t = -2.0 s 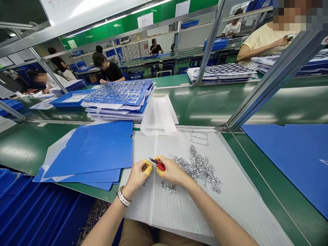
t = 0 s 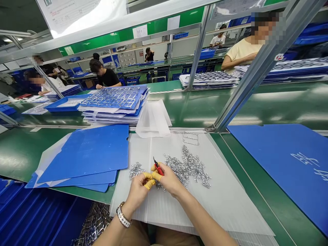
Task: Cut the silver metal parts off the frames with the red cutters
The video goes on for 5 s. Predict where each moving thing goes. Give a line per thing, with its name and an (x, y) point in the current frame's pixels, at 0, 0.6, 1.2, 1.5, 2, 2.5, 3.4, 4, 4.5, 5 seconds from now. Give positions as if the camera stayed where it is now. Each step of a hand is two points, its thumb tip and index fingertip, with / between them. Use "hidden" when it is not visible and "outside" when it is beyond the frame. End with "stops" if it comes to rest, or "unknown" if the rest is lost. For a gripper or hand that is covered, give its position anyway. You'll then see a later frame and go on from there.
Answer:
red cutters: (158, 168) (146, 169) (143, 166) (150, 164) (156, 168) (155, 168) (155, 167) (165, 169) (163, 170) (159, 168)
small silver metal part: hidden hidden hidden hidden hidden (140, 168) (150, 171) (148, 172) (149, 174) (151, 173)
left hand: (155, 180)/(155, 180) (136, 176)/(140, 174) (141, 172)/(141, 173) (139, 171)/(140, 173) (143, 174)/(145, 175) (142, 169)/(141, 169) (150, 172)/(148, 171) (148, 171)/(146, 170) (150, 173)/(146, 172) (152, 174)/(149, 173)
right hand: (154, 173)/(153, 170) (148, 171)/(143, 168) (147, 168)/(141, 166) (153, 166)/(146, 163) (158, 172)/(151, 165) (154, 172)/(149, 167) (155, 172)/(149, 164) (161, 171)/(159, 168) (161, 175)/(157, 169) (153, 171)/(153, 168)

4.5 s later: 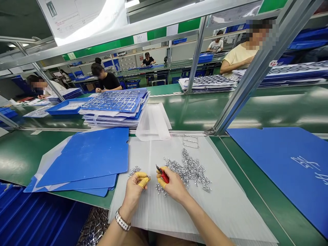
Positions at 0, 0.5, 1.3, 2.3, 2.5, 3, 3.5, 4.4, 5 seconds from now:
red cutters: (163, 174) (159, 172) (168, 175) (169, 189) (169, 189) (173, 187) (166, 190) (164, 185) (167, 186)
small silver metal part: (149, 178) (151, 177) (157, 179) (158, 184) (158, 185) (158, 184) (157, 181) (155, 180) (157, 182)
left hand: (150, 177)/(146, 176) (152, 178)/(149, 177) (157, 177)/(157, 178) (157, 185)/(156, 182) (157, 185)/(157, 183) (158, 183)/(157, 182) (157, 180)/(156, 180) (154, 179)/(153, 178) (156, 183)/(156, 181)
right hand: (161, 179)/(157, 173) (153, 174)/(153, 171) (167, 178)/(162, 169) (172, 192)/(166, 183) (173, 193)/(166, 184) (175, 189)/(170, 182) (167, 193)/(158, 183) (166, 188)/(163, 182) (170, 189)/(169, 190)

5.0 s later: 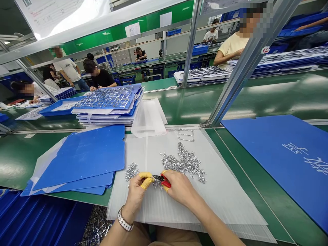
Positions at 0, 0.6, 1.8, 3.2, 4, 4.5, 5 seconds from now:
red cutters: (163, 180) (165, 177) (159, 177) (159, 184) (159, 184) (167, 176) (141, 181)
small silver metal part: (153, 178) (152, 175) (146, 172) (148, 180) (151, 177) hidden hidden
left hand: (152, 179)/(152, 177) (151, 173)/(150, 174) (144, 171)/(144, 170) (146, 180)/(147, 179) (152, 176)/(151, 176) (150, 184)/(149, 176) (132, 184)/(135, 182)
right hand: (166, 183)/(166, 184) (163, 180)/(157, 173) (162, 180)/(157, 175) (165, 187)/(158, 182) (160, 184)/(154, 178) (167, 178)/(163, 174) (141, 181)/(141, 178)

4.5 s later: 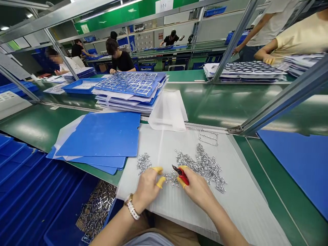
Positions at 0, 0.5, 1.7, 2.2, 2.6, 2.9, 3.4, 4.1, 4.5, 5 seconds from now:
red cutters: (181, 174) (152, 171) (169, 163) (165, 164) (165, 165) (165, 170) (167, 176) (168, 177) (168, 178) (169, 180)
small silver metal part: hidden hidden (150, 162) (155, 167) (156, 166) (153, 167) (156, 170) (157, 171) (157, 172) (158, 174)
left hand: (162, 177)/(163, 170) (143, 172)/(146, 171) (149, 163)/(149, 161) (155, 168)/(154, 166) (157, 167)/(155, 164) (154, 167)/(153, 165) (154, 170)/(155, 168) (155, 171)/(157, 171) (155, 172)/(157, 171) (156, 174)/(159, 174)
right hand: (181, 176)/(178, 171) (152, 172)/(152, 169) (161, 166)/(162, 160) (157, 165)/(159, 159) (158, 166)/(159, 159) (165, 173)/(162, 166) (171, 180)/(165, 172) (173, 181)/(166, 173) (173, 182)/(166, 173) (175, 184)/(168, 179)

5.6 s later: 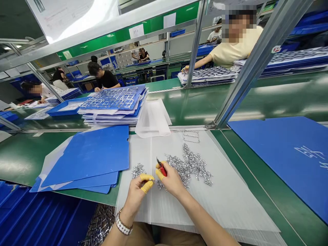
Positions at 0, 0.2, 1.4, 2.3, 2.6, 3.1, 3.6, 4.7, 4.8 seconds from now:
red cutters: (162, 168) (169, 169) (166, 171) (145, 180) (144, 181) (144, 180) (143, 182) (154, 169) (154, 169)
left hand: (152, 181)/(153, 179) (155, 177)/(154, 175) (160, 178)/(165, 177) (138, 188)/(140, 185) (138, 187)/(141, 187) (138, 186)/(141, 187) (129, 186)/(130, 187) (145, 172)/(142, 170) (146, 173)/(144, 171)
right hand: (158, 171)/(157, 169) (164, 172)/(163, 169) (165, 174)/(162, 170) (149, 181)/(143, 178) (148, 182)/(143, 177) (148, 181)/(142, 177) (146, 182)/(141, 178) (147, 171)/(147, 165) (147, 172)/(147, 165)

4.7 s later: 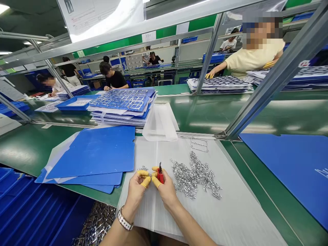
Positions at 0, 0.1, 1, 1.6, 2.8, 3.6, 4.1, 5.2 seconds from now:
red cutters: (160, 174) (160, 175) (176, 184) (150, 178) (153, 169) (159, 175) (160, 176) (178, 176)
small silver metal part: hidden hidden hidden hidden (134, 174) (143, 174) (151, 177) hidden
left hand: (151, 176)/(148, 175) (152, 177)/(149, 175) (162, 187)/(165, 182) (143, 184)/(146, 182) (134, 175)/(133, 176) (143, 177)/(142, 169) (151, 178)/(150, 176) (166, 190)/(170, 187)
right hand: (153, 176)/(153, 169) (153, 177)/(153, 169) (174, 186)/(170, 177) (154, 180)/(148, 175) (146, 173)/(146, 167) (150, 175)/(151, 168) (153, 176)/(153, 168) (172, 175)/(171, 166)

